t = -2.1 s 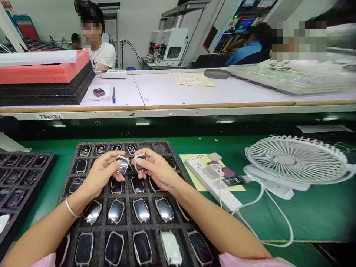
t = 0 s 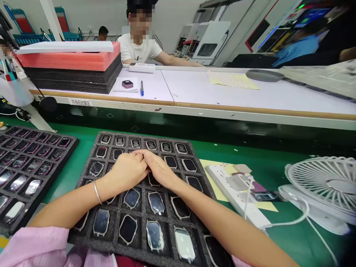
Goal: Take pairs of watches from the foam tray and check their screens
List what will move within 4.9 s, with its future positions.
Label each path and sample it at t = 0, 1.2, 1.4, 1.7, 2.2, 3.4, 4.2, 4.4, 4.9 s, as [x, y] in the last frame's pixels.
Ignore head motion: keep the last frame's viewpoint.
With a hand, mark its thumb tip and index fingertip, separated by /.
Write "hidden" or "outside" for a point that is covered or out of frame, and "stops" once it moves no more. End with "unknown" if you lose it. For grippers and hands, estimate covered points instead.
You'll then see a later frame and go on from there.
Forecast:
silver square smartwatch: [101, 151] [101, 151] [101, 151] [101, 151] [101, 151] [135, 142] [132, 152] stops
silver square smartwatch: [118, 154] [118, 154] [118, 154] [118, 154] [118, 154] [149, 148] [147, 156] stops
right hand: [142, 154]/[131, 156] [124, 203]/[122, 174] [131, 198]/[136, 173] [138, 188]/[131, 157] [147, 165]/[144, 134] [142, 144]/[145, 145] [151, 158]/[142, 148] stops

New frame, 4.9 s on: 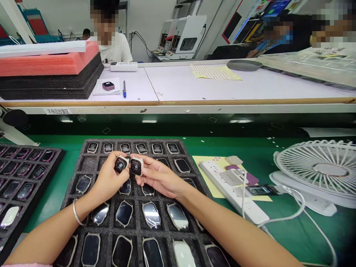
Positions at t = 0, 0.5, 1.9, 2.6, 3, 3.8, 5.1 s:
silver square smartwatch: [121, 165] [120, 164] [120, 165] [120, 165] [120, 165] [120, 165] [129, 162]
silver square smartwatch: [136, 167] [137, 168] [138, 170] [138, 170] [137, 169] [138, 169] [143, 161]
left hand: [129, 168]/[126, 157] [130, 166]/[124, 158] [128, 169]/[125, 160] [128, 167]/[125, 159] [128, 168]/[125, 159] [128, 168]/[125, 159] [132, 161]/[127, 149]
right hand: [141, 170]/[131, 156] [143, 170]/[131, 156] [144, 173]/[132, 159] [143, 173]/[132, 159] [143, 173]/[132, 159] [143, 173]/[131, 159] [143, 165]/[139, 153]

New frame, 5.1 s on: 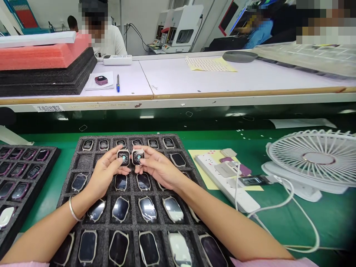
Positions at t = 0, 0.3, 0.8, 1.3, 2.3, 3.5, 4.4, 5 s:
silver square smartwatch: [123, 158] [125, 159] [125, 160] [125, 160] [127, 162] [126, 163] [125, 161] [150, 248]
left hand: [126, 158]/[122, 146] [128, 161]/[125, 149] [127, 164]/[123, 154] [126, 165]/[124, 154] [131, 167]/[126, 155] [126, 164]/[126, 155] [128, 163]/[125, 154] outside/[169, 217]
right hand: [138, 161]/[133, 149] [138, 163]/[134, 152] [137, 164]/[134, 152] [136, 168]/[134, 152] [137, 164]/[135, 153] [136, 164]/[134, 155] [138, 166]/[133, 153] [134, 171]/[129, 148]

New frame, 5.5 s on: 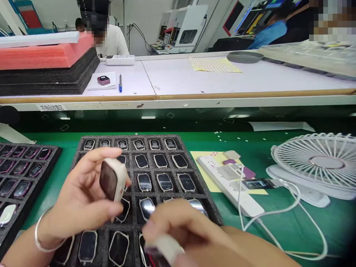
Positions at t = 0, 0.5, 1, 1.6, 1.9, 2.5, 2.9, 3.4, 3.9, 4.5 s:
silver square smartwatch: [112, 179] [124, 154] [124, 154] [125, 157] [125, 157] [126, 157] [125, 158] [125, 158] [125, 158] [127, 161]
silver square smartwatch: [162, 252] [144, 152] [142, 154] [143, 156] stops
left hand: [126, 201]/[119, 150] [130, 164]/[124, 143] [129, 160]/[123, 142] [130, 166]/[125, 149] [130, 165]/[125, 148] [129, 166]/[125, 149] [129, 166]/[125, 149] [129, 167]/[125, 149] [130, 165]/[125, 148] [130, 161]/[127, 151]
right hand: outside/[135, 247] [147, 155]/[142, 142] [143, 162]/[139, 143] [142, 167]/[139, 148] [142, 166]/[139, 147] [142, 167]/[138, 148] [142, 169]/[137, 148] [142, 168]/[137, 148] [140, 166]/[136, 148] [138, 160]/[138, 150]

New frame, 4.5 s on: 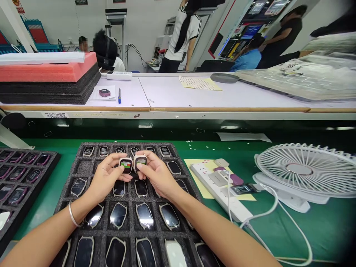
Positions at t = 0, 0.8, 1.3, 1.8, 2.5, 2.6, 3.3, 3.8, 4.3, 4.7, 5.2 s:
silver square smartwatch: [126, 165] [124, 114] [125, 14] outside [120, 156] [118, 159] [121, 166] [121, 167] [118, 163] [120, 166] [121, 166]
silver square smartwatch: [140, 163] [150, 112] outside hidden [140, 162] [136, 165] stops
left hand: [128, 166]/[126, 156] [124, 119]/[124, 98] [140, 43]/outside [149, 24]/outside [126, 168]/[120, 142] [124, 169]/[119, 147] [125, 170]/[122, 157] [125, 168]/[121, 158] [121, 168]/[117, 153] [124, 170]/[120, 157] [123, 172]/[121, 157]
right hand: [136, 165]/[136, 156] [151, 99]/[140, 101] [176, 27]/outside unknown

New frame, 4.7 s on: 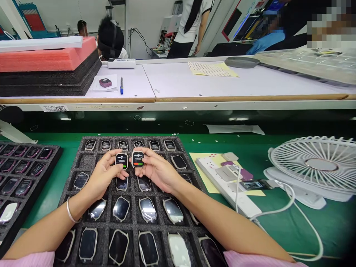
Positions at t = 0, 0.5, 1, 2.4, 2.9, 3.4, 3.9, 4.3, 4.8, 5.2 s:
silver square smartwatch: [122, 160] [123, 160] [125, 164] [85, 160] stops
silver square smartwatch: [138, 159] [138, 158] [140, 161] hidden hidden hidden [101, 159] stops
silver square smartwatch: hidden hidden hidden hidden [119, 147] [118, 154] [119, 158] stops
silver square smartwatch: [139, 163] [139, 163] [139, 163] [139, 163] [142, 148] [132, 157] [132, 160] [132, 162] stops
left hand: [126, 165]/[122, 151] [125, 166]/[123, 151] [125, 162]/[124, 155] [123, 162]/[116, 159] [126, 145]/[123, 141] [128, 157]/[124, 154] [128, 163]/[126, 152] stops
right hand: [140, 159]/[135, 150] [140, 167]/[135, 150] [135, 162]/[135, 155] [136, 154]/[142, 156] [135, 148]/[139, 148] [131, 160]/[128, 151] [134, 166]/[129, 153] [136, 167]/[127, 154] stops

